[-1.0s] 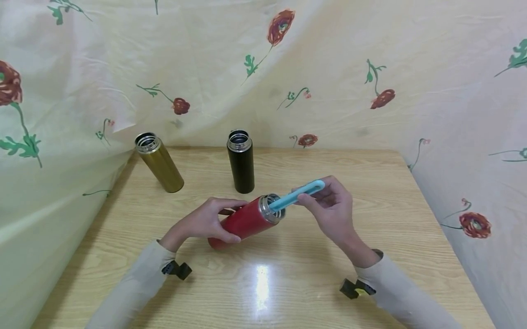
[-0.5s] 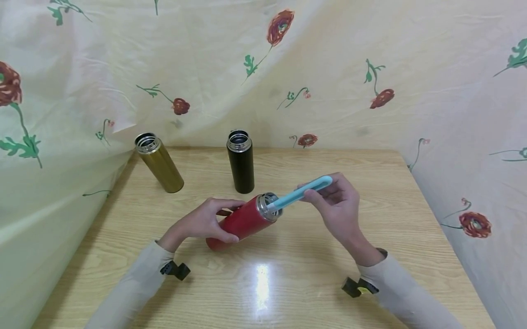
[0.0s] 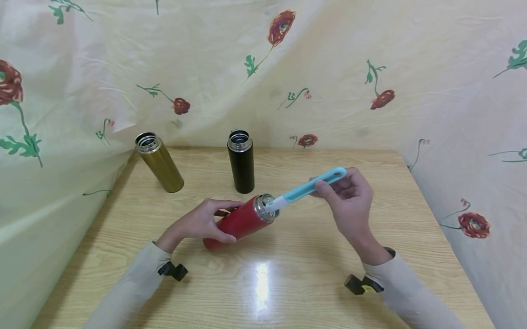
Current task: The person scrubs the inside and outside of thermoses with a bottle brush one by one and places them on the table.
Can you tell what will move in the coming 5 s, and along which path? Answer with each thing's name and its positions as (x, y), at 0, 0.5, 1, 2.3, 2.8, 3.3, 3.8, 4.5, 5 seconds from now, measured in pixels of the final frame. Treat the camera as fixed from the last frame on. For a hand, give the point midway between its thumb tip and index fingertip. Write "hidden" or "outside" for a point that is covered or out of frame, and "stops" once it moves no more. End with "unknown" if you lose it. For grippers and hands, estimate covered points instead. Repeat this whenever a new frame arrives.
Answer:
bottle brush with blue handle and yellow sponge: (285, 199) (288, 197) (286, 198) (274, 204) (275, 204) (281, 201) (289, 196) (295, 195) (296, 193)
right hand: (330, 181) (333, 177) (330, 179) (312, 190) (314, 189) (325, 182) (335, 176) (342, 174) (344, 172)

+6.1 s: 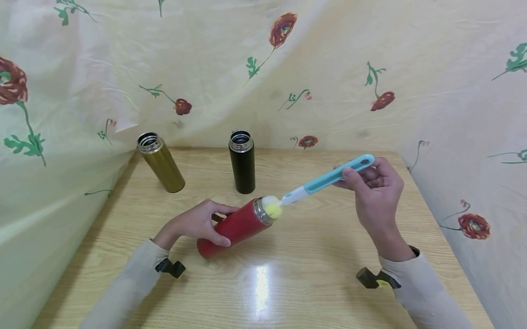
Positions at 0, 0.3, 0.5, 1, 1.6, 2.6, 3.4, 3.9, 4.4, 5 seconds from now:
red thermos: (237, 226) (237, 224) (237, 224) (235, 224) (235, 222) (233, 224) (233, 224) (233, 224) (232, 225) (225, 224)
bottle brush with blue handle and yellow sponge: (306, 190) (308, 188) (309, 188) (313, 188) (316, 185) (319, 186) (323, 185) (327, 184) (330, 184) (353, 175)
left hand: (246, 227) (246, 225) (246, 225) (245, 225) (244, 222) (241, 224) (241, 225) (241, 224) (240, 226) (233, 224)
right hand: (355, 168) (360, 167) (361, 167) (366, 167) (372, 164) (377, 166) (381, 164) (386, 163) (390, 164) (419, 156)

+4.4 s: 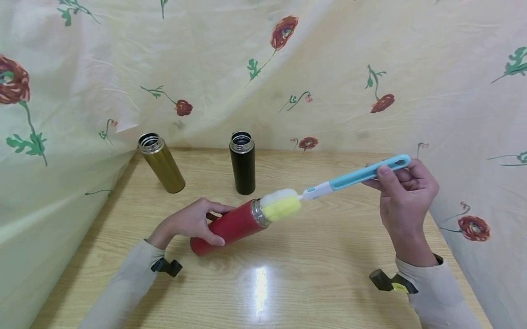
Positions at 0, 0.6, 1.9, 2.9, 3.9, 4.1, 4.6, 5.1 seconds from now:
red thermos: (232, 226) (225, 225) (247, 220) (256, 221) (257, 221) (255, 218) (252, 213) (249, 210)
bottle brush with blue handle and yellow sponge: (330, 186) (353, 177) (359, 164) (338, 162) (324, 171) (322, 180) (322, 204) (316, 229)
left hand: (241, 227) (233, 225) (256, 215) (263, 208) (258, 206) (256, 204) (252, 202) (252, 200)
right hand: (390, 165) (419, 157) (427, 151) (400, 152) (378, 164) (374, 170) (371, 189) (365, 203)

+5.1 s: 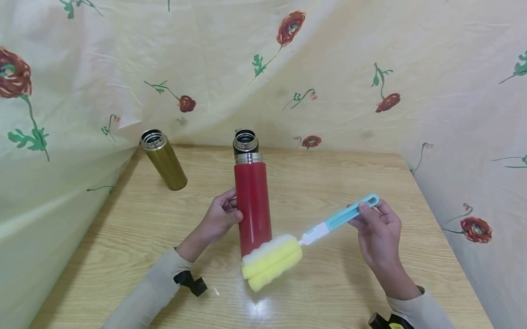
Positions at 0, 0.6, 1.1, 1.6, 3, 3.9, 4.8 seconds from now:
red thermos: (254, 209) (256, 214) (258, 222) (258, 223) (260, 226) (259, 222) (260, 221)
bottle brush with blue handle and yellow sponge: (320, 229) (326, 210) (329, 186) (326, 184) (333, 165) (328, 183) (330, 191)
left hand: (256, 199) (257, 204) (262, 206) (262, 209) (265, 209) stops
right hand: (371, 204) (379, 191) (384, 173) (381, 171) (389, 159) (383, 176) (385, 185)

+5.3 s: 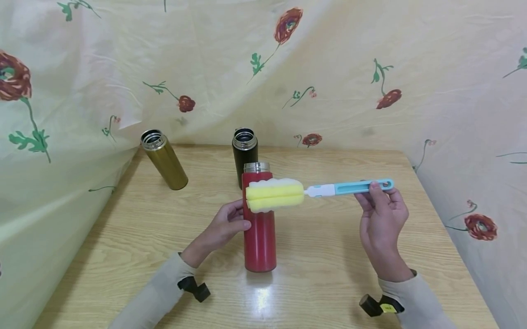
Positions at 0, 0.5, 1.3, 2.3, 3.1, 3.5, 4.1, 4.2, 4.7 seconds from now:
red thermos: (259, 220) (258, 219) (254, 213) (255, 222) (257, 227) (257, 224) (254, 217) (253, 216) (251, 209)
bottle brush with blue handle and yellow sponge: (329, 190) (331, 189) (324, 230) (322, 205) (323, 162) (322, 166) (319, 195) (320, 199) (318, 214)
left hand: (264, 212) (262, 206) (258, 203) (258, 213) (260, 215) (259, 212) (255, 206) (255, 206) (253, 200)
right hand: (382, 183) (386, 185) (374, 210) (373, 189) (375, 155) (373, 160) (367, 183) (367, 186) (366, 197)

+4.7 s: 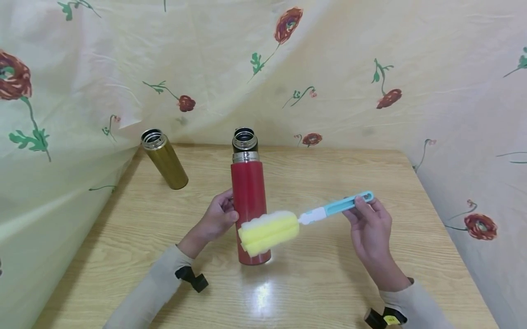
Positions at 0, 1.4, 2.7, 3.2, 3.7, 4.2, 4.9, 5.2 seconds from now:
red thermos: (250, 208) (251, 213) (250, 210) (250, 208) (249, 204) (242, 197) (232, 189) (229, 188)
bottle brush with blue handle and yellow sponge: (318, 214) (321, 192) (317, 168) (320, 182) (323, 198) (318, 222) (311, 227) (306, 221)
left hand: (253, 200) (255, 204) (255, 203) (256, 198) (255, 198) (247, 193) (233, 182) (230, 181)
right hand: (366, 197) (373, 177) (370, 158) (372, 170) (372, 184) (368, 202) (363, 204) (360, 204)

